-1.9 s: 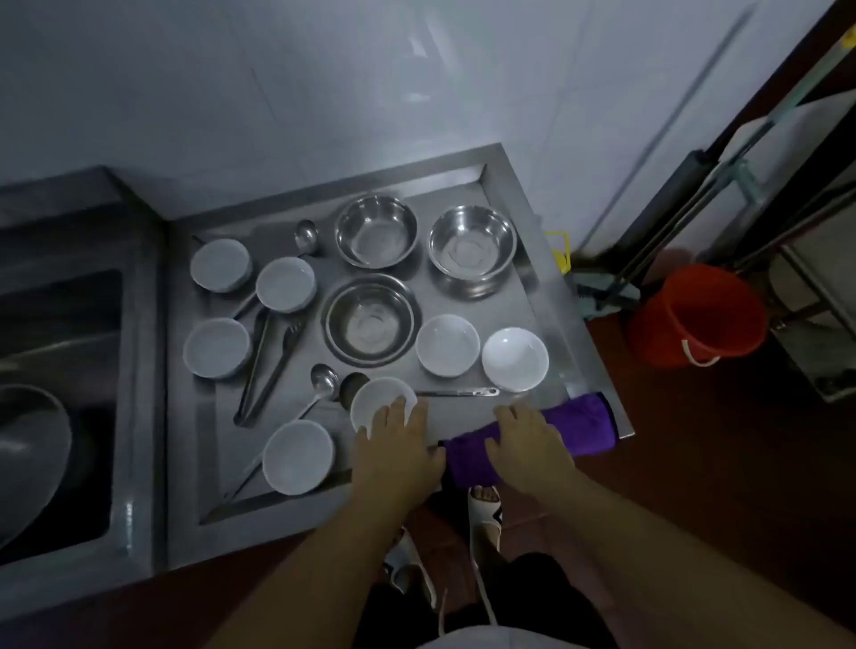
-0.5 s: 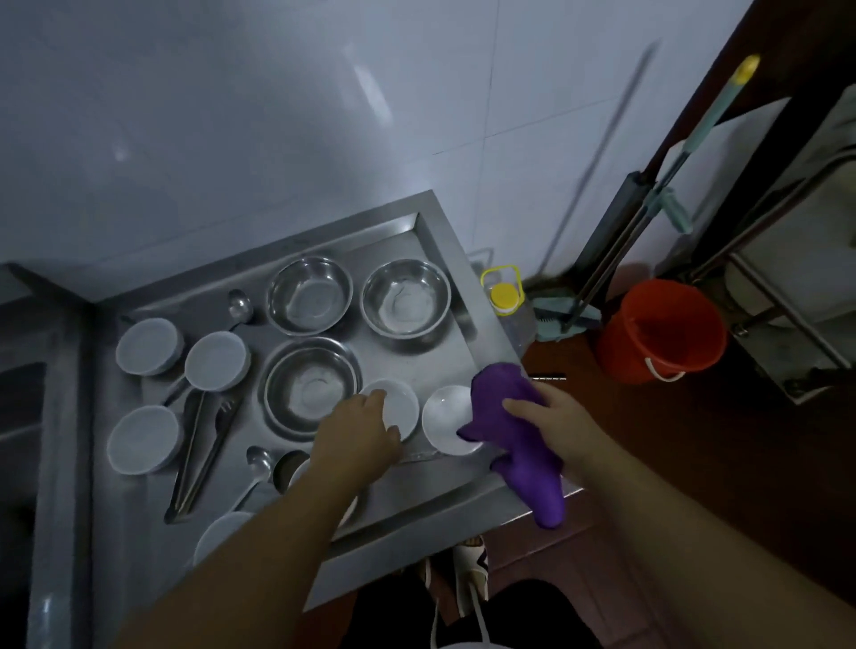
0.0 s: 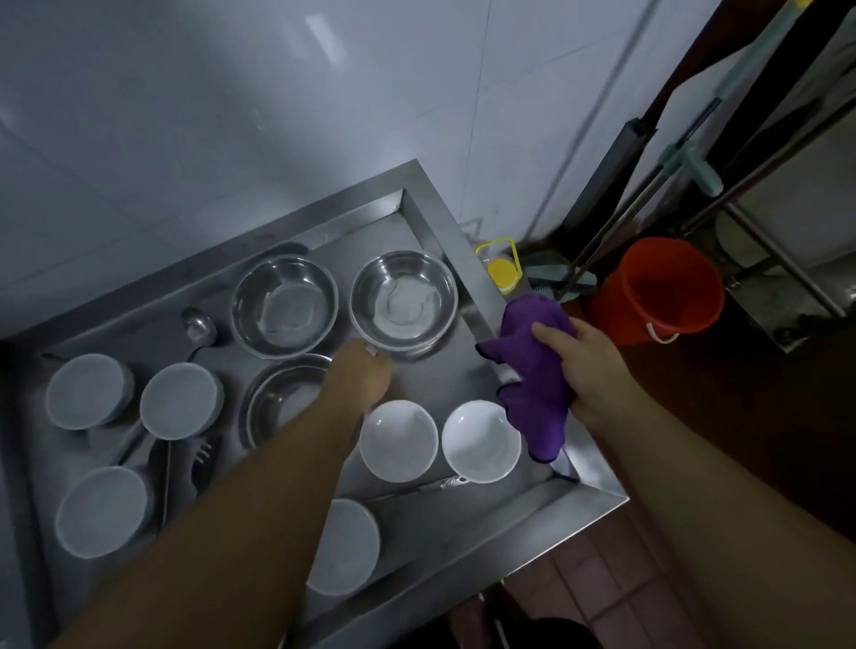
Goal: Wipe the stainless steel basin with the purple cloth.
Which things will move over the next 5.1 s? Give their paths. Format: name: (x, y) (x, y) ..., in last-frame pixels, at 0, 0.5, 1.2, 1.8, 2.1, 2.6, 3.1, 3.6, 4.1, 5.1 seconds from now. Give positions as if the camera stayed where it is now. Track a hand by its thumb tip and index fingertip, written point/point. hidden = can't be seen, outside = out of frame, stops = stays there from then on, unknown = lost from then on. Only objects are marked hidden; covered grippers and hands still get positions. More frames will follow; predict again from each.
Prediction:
purple cloth: (534, 375) (521, 378) (463, 390) (273, 604) (144, 539) outside outside (151, 612) (328, 554) (429, 565)
stainless steel basin: (403, 301) (399, 300) (385, 390) (343, 615) outside outside outside outside (119, 513) outside
left hand: (381, 354)/(379, 364) (378, 333)/(380, 345) (338, 416)/(348, 413) outside/(283, 633) outside outside unknown
right hand: (529, 328)/(532, 327) (522, 332)/(521, 333) (465, 356)/(446, 366) outside/(231, 629) (121, 522)/(95, 458) outside outside outside unknown

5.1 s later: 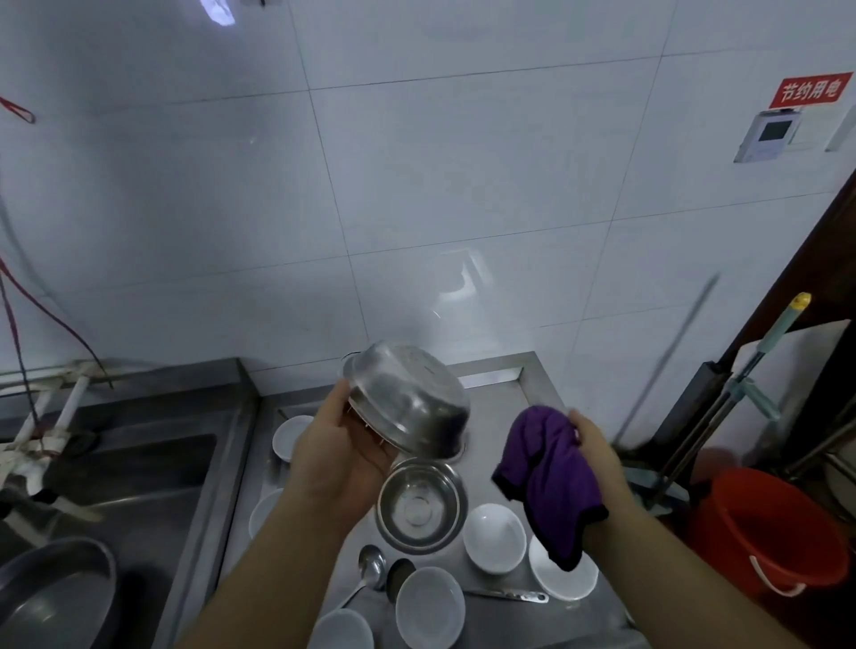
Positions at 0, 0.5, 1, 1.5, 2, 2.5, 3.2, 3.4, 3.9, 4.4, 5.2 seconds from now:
purple cloth: (548, 479) (447, 402) (519, 402) (494, 453) (537, 451) (559, 489) (533, 508) (522, 513) (533, 530) (576, 455) (552, 421)
stainless steel basin: (408, 399) (448, 474) (463, 426) (451, 378) (459, 407) (464, 431) (441, 444) (427, 462) (444, 482) (509, 423) (509, 402)
left hand: (356, 377)/(390, 372) (437, 421)/(458, 423) (428, 414)/(457, 402) (461, 404)/(488, 392) (492, 480)/(518, 472) (488, 506)/(503, 490) (360, 441)/(380, 436) (350, 450)/(365, 444) (380, 465)/(390, 464) (463, 441)/(463, 448) (492, 431)/(486, 434)
right hand: (558, 407)/(535, 424) (439, 449)/(427, 407) (514, 331)/(485, 347) (479, 400)/(444, 410) (531, 352)/(500, 380) (515, 389)/(493, 408) (503, 437)/(491, 435) (493, 462)/(488, 451) (517, 486)/(516, 481) (562, 425)/(567, 425) (544, 406)/(549, 407)

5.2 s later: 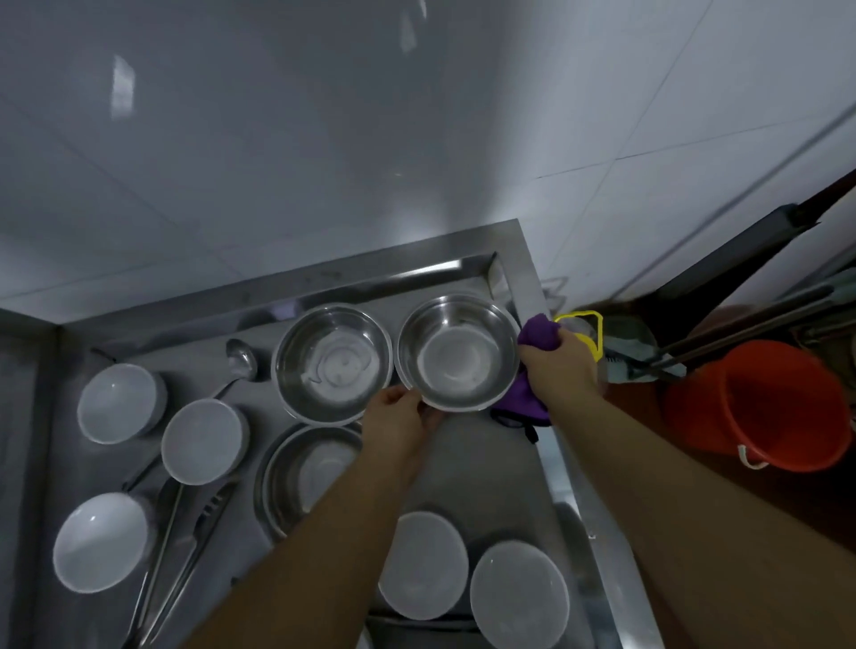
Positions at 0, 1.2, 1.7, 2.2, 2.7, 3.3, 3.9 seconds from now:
purple cloth: (530, 375) (454, 473) (388, 459) (366, 522) outside outside outside
stainless steel basin: (333, 363) (333, 363) (327, 366) (297, 402) (263, 566) outside hidden
left hand: (427, 395)/(419, 392) (315, 446)/(316, 446) (298, 404)/(304, 419) (264, 438)/(271, 438) (198, 625)/(242, 587) unknown
right hand: (519, 347)/(529, 347) (446, 436)/(458, 443) (381, 431)/(387, 440) (349, 483)/(360, 487) outside/(221, 596) outside outside

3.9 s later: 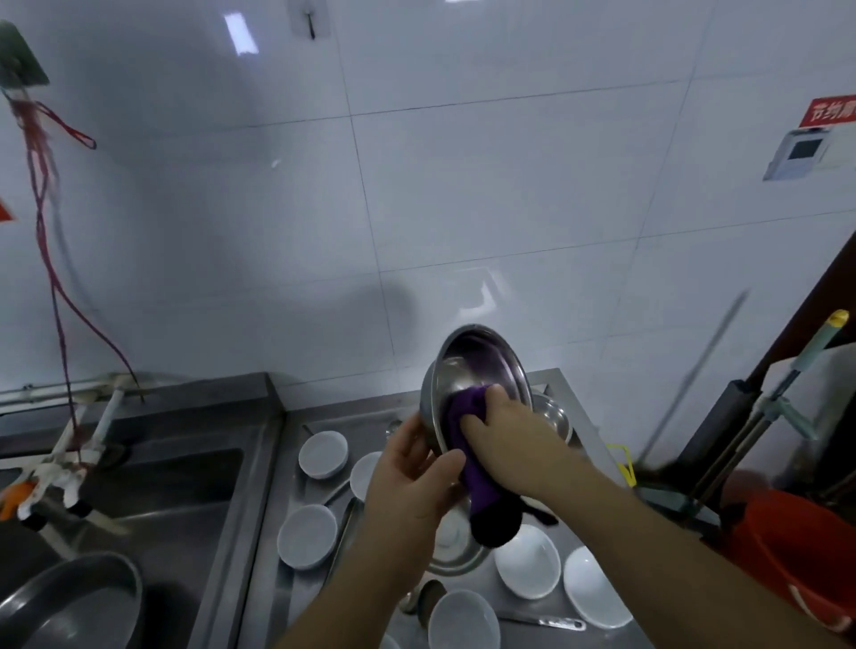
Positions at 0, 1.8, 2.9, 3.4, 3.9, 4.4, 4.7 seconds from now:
purple cloth: (481, 468) (499, 412) hidden hidden (582, 481) (478, 430) (507, 430)
stainless steel basin: (475, 388) (500, 385) hidden (510, 416) (446, 414) (470, 450) (474, 451)
left hand: (463, 457)/(449, 408) (494, 451)/(475, 400) (453, 464)/(439, 379) (445, 432)/(460, 425) (419, 391)/(432, 381) (461, 421)/(483, 409) (450, 421)/(482, 405)
right hand: (467, 413)/(478, 414) (500, 378)/(494, 372) unknown

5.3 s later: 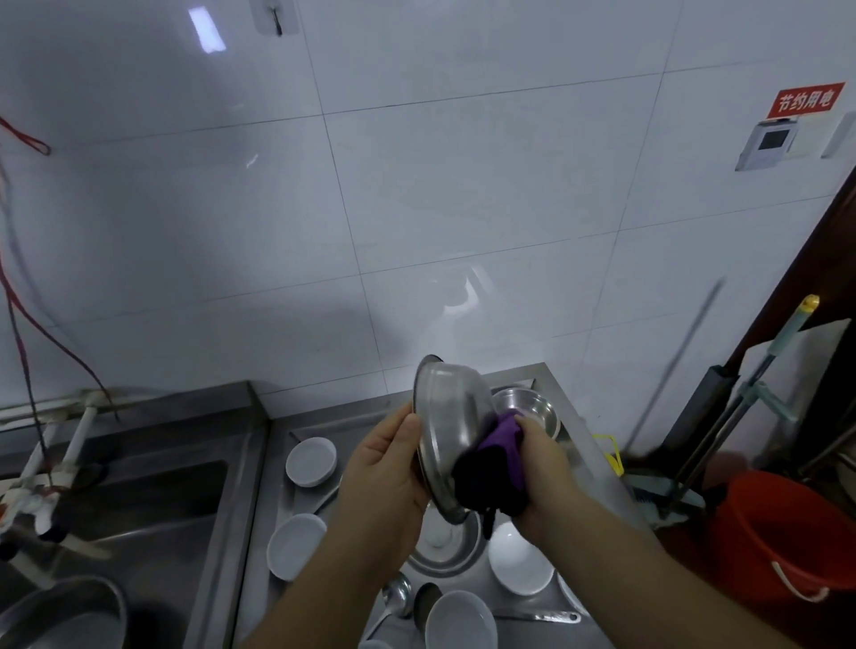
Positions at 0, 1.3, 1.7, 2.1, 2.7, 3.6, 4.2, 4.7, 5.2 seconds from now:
purple cloth: (495, 468) (494, 473) (526, 459) (519, 512) (498, 553) (607, 479) (579, 436) (569, 435) (588, 453)
stainless steel basin: (452, 435) (466, 418) (451, 427) (436, 454) (412, 494) (540, 457) (529, 420) (521, 417) (521, 418)
left hand: (417, 416)/(439, 397) (443, 429)/(466, 403) (470, 495)/(498, 473) (444, 524)/(470, 495) (338, 483)/(355, 484) (488, 453)/(494, 449) (494, 420)/(492, 415) (485, 414)/(487, 411) (486, 440)/(487, 436)
right hand: (502, 420)/(479, 428) (479, 431)/(454, 444) (525, 370)/(481, 398) (495, 429)/(478, 441) (472, 482)/(463, 481) (589, 457)/(593, 445) (571, 420)/(572, 414) (559, 413)/(568, 410) (573, 428)/(583, 429)

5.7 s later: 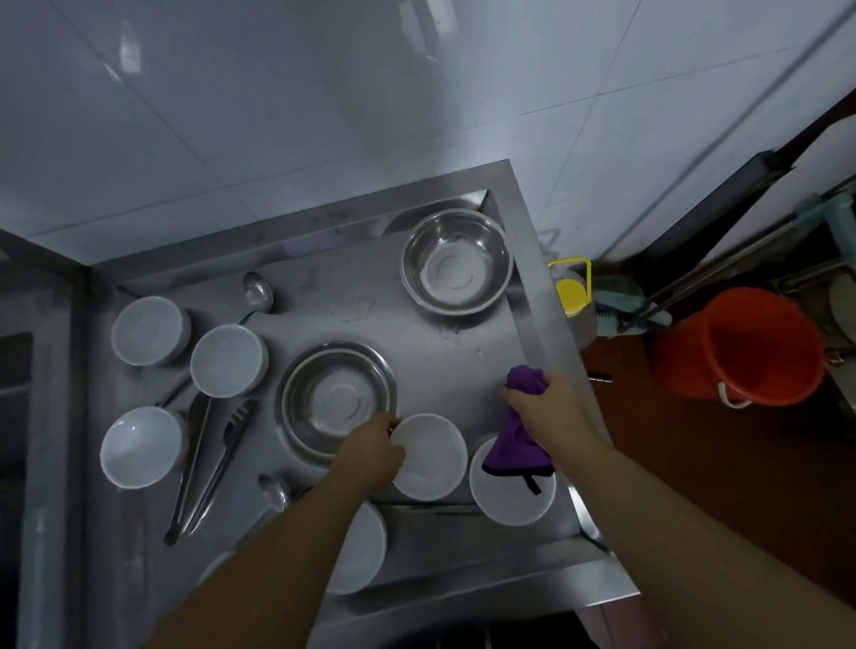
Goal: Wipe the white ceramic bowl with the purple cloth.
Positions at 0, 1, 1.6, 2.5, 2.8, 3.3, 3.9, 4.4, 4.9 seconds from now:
purple cloth: (519, 431) (327, 550) outside outside outside outside hidden outside outside
white ceramic bowl: (428, 456) (296, 469) outside outside outside outside hidden outside outside
left hand: (399, 448)/(398, 430) (281, 524)/(313, 490) outside outside outside unknown
right hand: (505, 395)/(512, 393) (310, 520)/(330, 437) outside outside unknown

